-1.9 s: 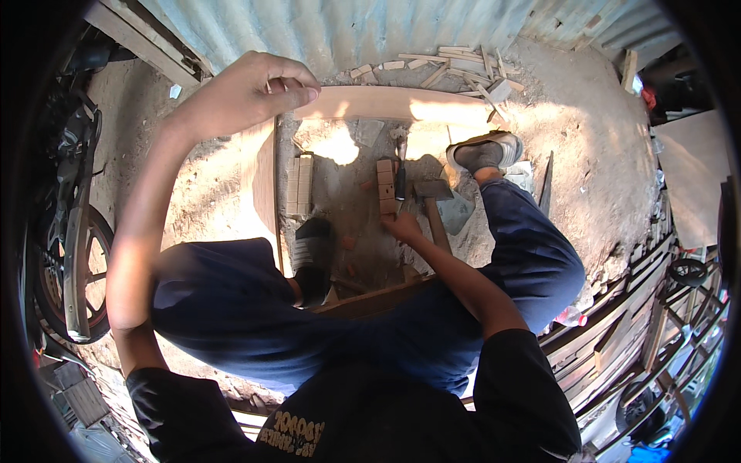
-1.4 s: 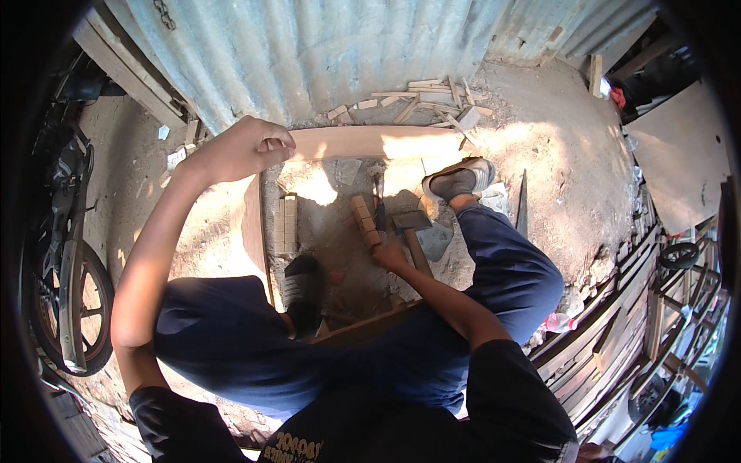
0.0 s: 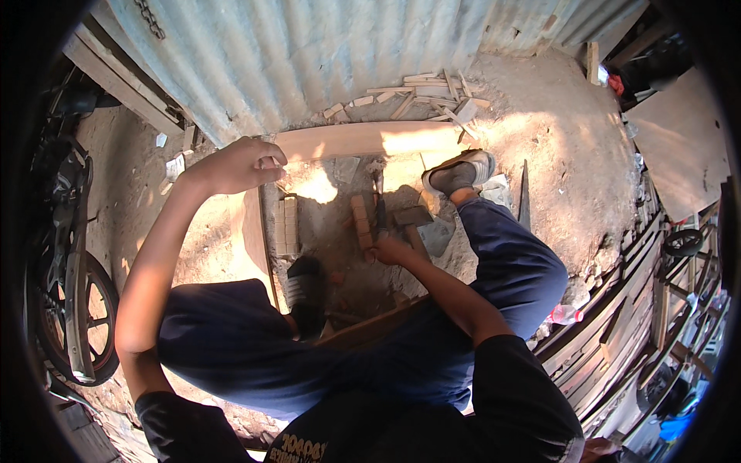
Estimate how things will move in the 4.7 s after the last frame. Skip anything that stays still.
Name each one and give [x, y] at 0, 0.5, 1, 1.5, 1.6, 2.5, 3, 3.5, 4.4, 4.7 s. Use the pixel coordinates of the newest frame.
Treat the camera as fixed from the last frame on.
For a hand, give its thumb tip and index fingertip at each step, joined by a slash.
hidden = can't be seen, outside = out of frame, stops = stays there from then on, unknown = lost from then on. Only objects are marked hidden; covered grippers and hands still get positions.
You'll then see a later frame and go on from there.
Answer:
notched wooden block: [362, 222] [369, 226] [363, 213] [349, 206] [358, 201] [371, 200] [368, 200] [369, 201] hidden hidden
chisel with frayed handle: [380, 203] [380, 203] [383, 197] [382, 186] [402, 184] [383, 169] [377, 176] [373, 174] [389, 150] [386, 150]
left hand: [282, 173]/[281, 164] [298, 209]/[299, 198] [370, 239]/[374, 235] [361, 214]/[352, 203] [364, 210]/[356, 198] [375, 207]/[371, 190] [375, 205]/[371, 187] [376, 206]/[372, 190] [396, 179]/[393, 140] [400, 163]/[398, 140]
right hand: [370, 252]/[371, 251] [402, 205]/[410, 196] [375, 196]/[389, 190] [379, 199]/[382, 197] [387, 193]/[388, 192] [398, 155]/[399, 142] [391, 168]/[389, 162] [389, 162]/[389, 155] [380, 157]/[387, 137] [371, 162]/[396, 132]

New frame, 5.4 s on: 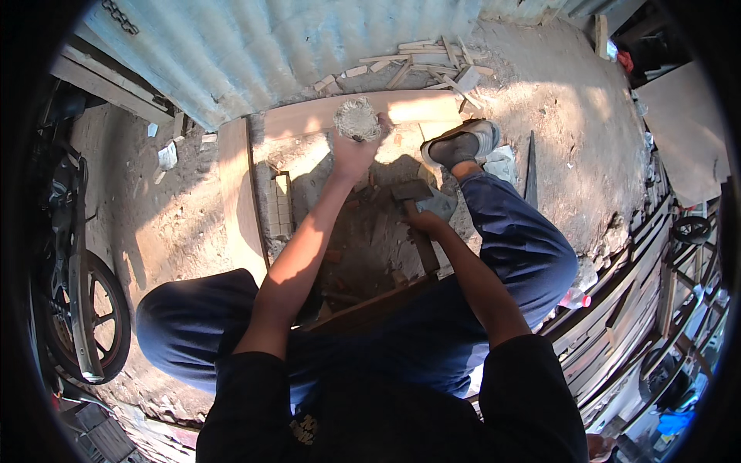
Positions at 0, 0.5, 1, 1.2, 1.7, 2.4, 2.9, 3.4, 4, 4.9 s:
chisel with frayed handle: [358, 126] [363, 120] [381, 129] [367, 124] [336, 123] [339, 117] [338, 114] [356, 122] [369, 128] [383, 146]
hatchet with wooden handle: [417, 221] [416, 189] [408, 106] [424, 150] [405, 178] [394, 180] [391, 179] [405, 171] [377, 150] [443, 104]
left hand: [388, 119]/[378, 117] [383, 117]/[382, 112] [397, 131]/[390, 116] [387, 122]/[379, 115] [362, 107]/[357, 120] [362, 106]/[352, 104] [362, 103]/[352, 100] [381, 112]/[372, 108] [395, 121]/[388, 109] [407, 131]/[401, 122]
right hand: [399, 219]/[406, 225] [401, 187]/[406, 192] [428, 129]/[436, 130] [433, 155]/[433, 164] [404, 193]/[410, 182] [390, 193]/[399, 184] [385, 190]/[397, 183] [397, 179]/[405, 179] [418, 172]/[423, 146] [443, 146]/[456, 127]

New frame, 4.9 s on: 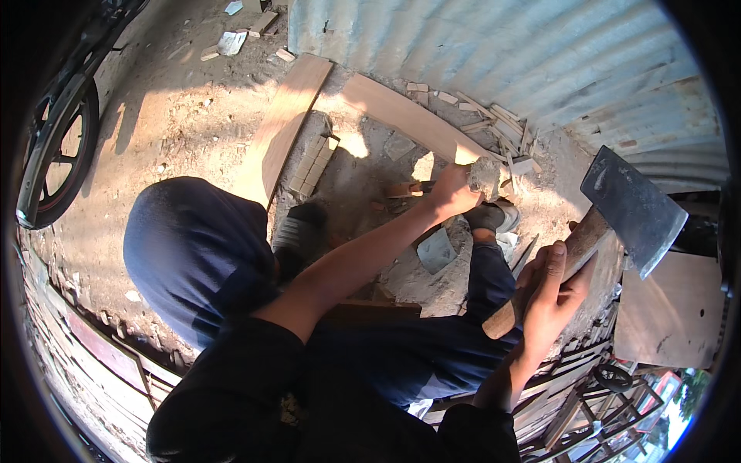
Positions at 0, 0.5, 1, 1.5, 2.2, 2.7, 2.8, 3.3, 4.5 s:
chisel with frayed handle: [454, 184] [452, 187] [452, 187] [451, 194] [449, 185] [452, 191] [451, 187] [454, 190] [446, 130]
hatchet with wooden handle: [588, 237] [607, 242] [549, 239] [522, 244] [547, 249] [522, 233] [550, 237] [521, 233] [509, 232]
left hand: [481, 188]/[481, 177] [485, 190]/[487, 175] [487, 197]/[487, 181] [482, 208]/[478, 190] [480, 198]/[485, 181] [482, 202]/[482, 183] [482, 201]/[483, 183] [481, 195]/[485, 181] [463, 141]/[458, 134]
right hand: [550, 244]/[554, 233] [579, 251]/[576, 236] [543, 251]/[535, 248] [513, 260]/[508, 261] [538, 262]/[529, 259] [511, 250]/[509, 252] [539, 255]/[534, 248] [510, 255]/[507, 252] [502, 236]/[494, 241]

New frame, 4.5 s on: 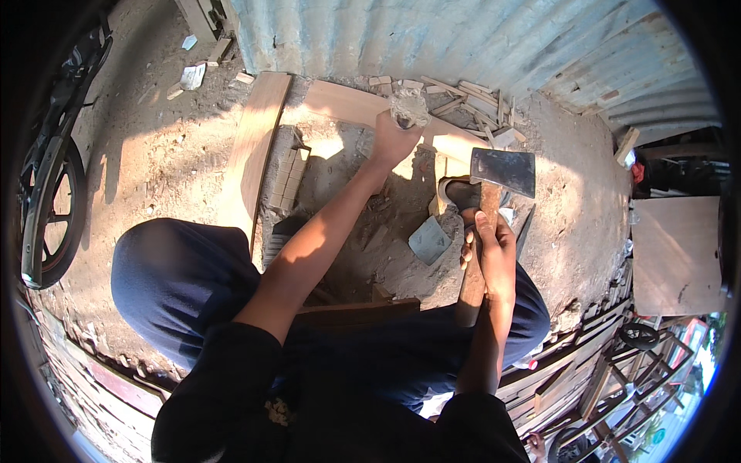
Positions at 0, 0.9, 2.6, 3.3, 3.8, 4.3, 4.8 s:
notched wooden block: [380, 197] hidden [369, 186] [471, 135] [505, 111] stops
chisel with frayed handle: [404, 117] [421, 138] [357, 155] [333, 103] [328, 124] [354, 155] [478, 160]
hatchet with wooden handle: [490, 208] [485, 172] [437, 240] stops
left hand: [424, 124]/[418, 118] [430, 146]/[427, 141] [373, 142]/[365, 151] [335, 56]/[321, 75] [348, 82]/[330, 97] [367, 110]/[360, 117] [392, 123]/[386, 122]
right hand: [480, 214]/[474, 221] [486, 204]/[494, 196] [374, 192]/[389, 166] [501, 152]/[492, 153] [462, 172]/[458, 171] [378, 173]/[365, 174] [475, 173]/[467, 171]

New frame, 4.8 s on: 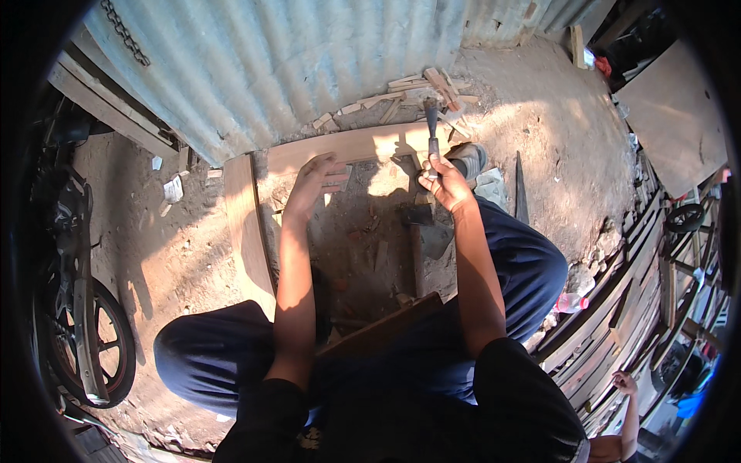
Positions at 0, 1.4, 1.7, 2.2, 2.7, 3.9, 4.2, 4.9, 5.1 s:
chisel with frayed handle: [433, 145] [479, 215] stops
hatchet with wooden handle: [416, 237] [419, 235] [425, 237] [467, 233] [461, 227] stops
light wooden plank: [359, 145] [359, 145] [359, 145] [361, 149] [364, 150] [312, 213] [302, 229] [293, 203] [294, 204]
gray sandpaper sheet: [435, 240] [435, 240] [435, 240] [435, 240] [428, 233] [342, 139] [286, 208] [308, 198] [341, 193]
left hand: [334, 155]/[335, 155] [221, 231]/[214, 220] [265, 214]/[262, 199] [290, 157]/[273, 169] [292, 162]/[277, 173] [241, 216]/[218, 173] [230, 251]/[208, 222] [190, 249]/[198, 229] [204, 249]/[196, 228]
right hand: [435, 157]/[427, 159] [419, 256]/[434, 250] [419, 256]/[429, 255] [463, 254]/[473, 243] [426, 251]/[431, 215] [376, 114]/[352, 101] [287, 226]/[299, 205] [309, 224]/[303, 204] [332, 208]/[333, 193]

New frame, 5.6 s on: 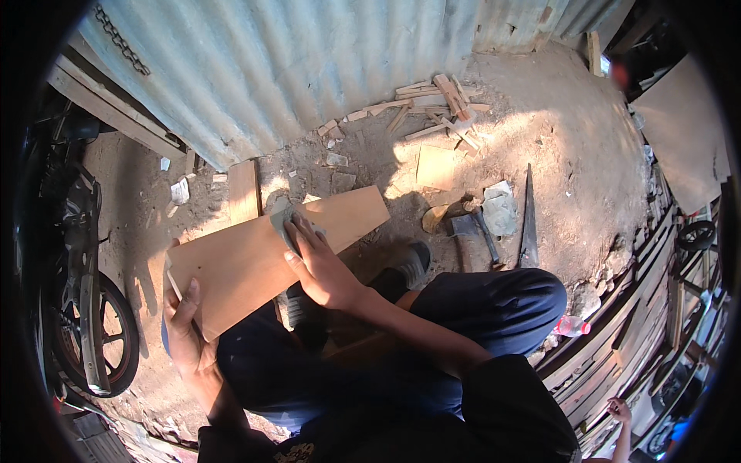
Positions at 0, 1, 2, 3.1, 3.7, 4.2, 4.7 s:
light wooden plank: [274, 249] [222, 268] [220, 276] [213, 283] stops
gray sandpaper sheet: [289, 222] [277, 234] [304, 221] [261, 252] [300, 225] [322, 214] [327, 218]
left hand: [192, 282]/[174, 246] [178, 277]/[173, 252] [169, 281]/[179, 265] stops
right hand: [295, 250]/[298, 222] [295, 250]/[293, 231] [305, 235]/[304, 222] [282, 258]/[285, 251] [310, 234]/[312, 237] [322, 229]/[331, 237] [327, 230]/[328, 223]

